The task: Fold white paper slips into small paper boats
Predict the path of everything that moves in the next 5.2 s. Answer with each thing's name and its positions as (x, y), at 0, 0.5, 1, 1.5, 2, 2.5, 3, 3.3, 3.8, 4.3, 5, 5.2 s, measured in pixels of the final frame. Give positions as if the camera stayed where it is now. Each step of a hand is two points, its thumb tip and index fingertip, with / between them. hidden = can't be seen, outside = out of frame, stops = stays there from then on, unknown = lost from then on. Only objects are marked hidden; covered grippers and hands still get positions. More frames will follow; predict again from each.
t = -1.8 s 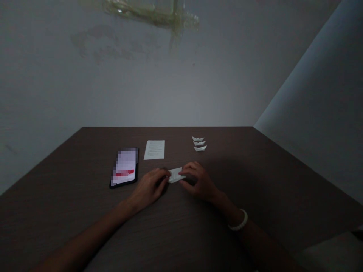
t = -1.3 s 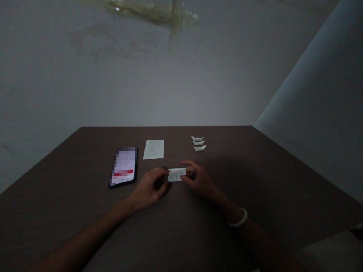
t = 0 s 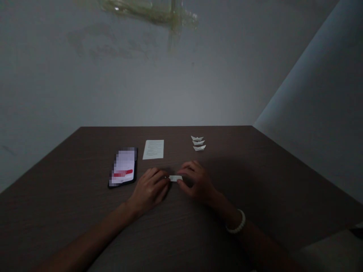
folded white paper slip: (176, 178) (174, 179) (174, 178) (172, 182) (172, 180) (176, 175) (175, 176) (174, 178) (175, 188) (173, 178) (178, 180) (178, 180)
left hand: (168, 184)/(171, 183) (168, 185)/(172, 186) (167, 183)/(171, 184) (164, 183)/(167, 186) (168, 184)/(171, 184) (163, 178)/(166, 178) (165, 179)/(169, 176) (164, 179)/(170, 177) (164, 185)/(172, 184) (164, 184)/(173, 178) (169, 190)/(175, 190) (170, 192)/(176, 191)
right hand: (179, 181)/(177, 175) (179, 181)/(178, 183) (178, 184)/(176, 182) (178, 183)/(177, 184) (178, 183)/(176, 183) (186, 176)/(183, 177) (185, 176)/(181, 178) (181, 180)/(179, 181) (177, 188)/(173, 175) (183, 178)/(179, 181) (189, 180)/(181, 182) (182, 184)/(180, 181)

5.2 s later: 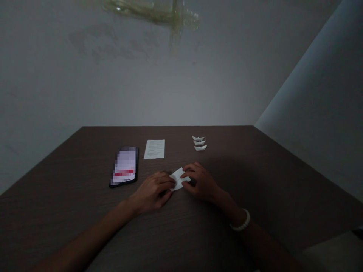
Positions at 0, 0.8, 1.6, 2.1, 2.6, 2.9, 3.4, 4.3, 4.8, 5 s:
left hand: (172, 191)/(178, 190) (169, 191)/(176, 191) (170, 189)/(174, 188) (169, 188)/(173, 188) (169, 188)/(173, 187) (170, 187)/(175, 186) (172, 181)/(173, 183) stops

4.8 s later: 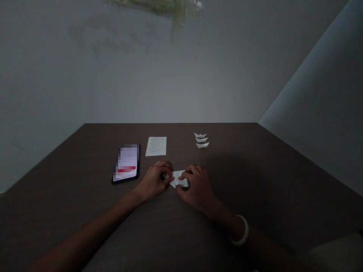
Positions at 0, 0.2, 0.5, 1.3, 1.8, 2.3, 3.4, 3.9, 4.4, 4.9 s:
right hand: (179, 186)/(180, 181) (179, 186)/(180, 181) (179, 187)/(180, 182) (179, 188)/(179, 184) (180, 192)/(172, 191) (181, 195)/(174, 194) (183, 197)/(174, 194) (182, 198)/(172, 192) (181, 199)/(176, 196) (181, 198)/(175, 195)

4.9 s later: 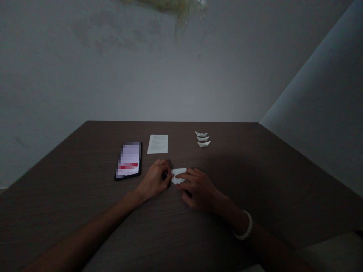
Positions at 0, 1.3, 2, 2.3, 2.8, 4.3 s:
left hand: (172, 174)/(171, 177) (174, 180)/(172, 173) (166, 176)/(170, 173) (164, 174)/(168, 173) (171, 178)/(171, 173) (166, 173)/(169, 173)

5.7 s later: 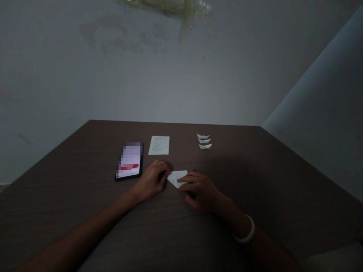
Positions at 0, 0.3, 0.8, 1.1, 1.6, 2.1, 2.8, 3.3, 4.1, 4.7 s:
left hand: (168, 173)/(170, 176) (174, 186)/(177, 183) (176, 188)/(177, 180) (175, 189)/(177, 181) (173, 187)/(178, 188) (169, 193)/(178, 194) (173, 194)/(180, 197) (173, 198)/(182, 195) (175, 195)/(181, 196) (174, 195)/(184, 194)
right hand: (186, 195)/(180, 194) (185, 193)/(178, 191) (191, 187)/(181, 179) (187, 186)/(181, 181) (189, 185)/(183, 186) (187, 184)/(185, 185) (184, 179)/(186, 179) stops

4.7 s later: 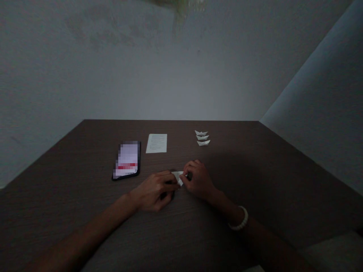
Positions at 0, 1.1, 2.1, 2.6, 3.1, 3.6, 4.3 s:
right hand: (182, 175)/(185, 178) (181, 176)/(184, 177) (181, 184)/(183, 182) (181, 181)/(184, 180) stops

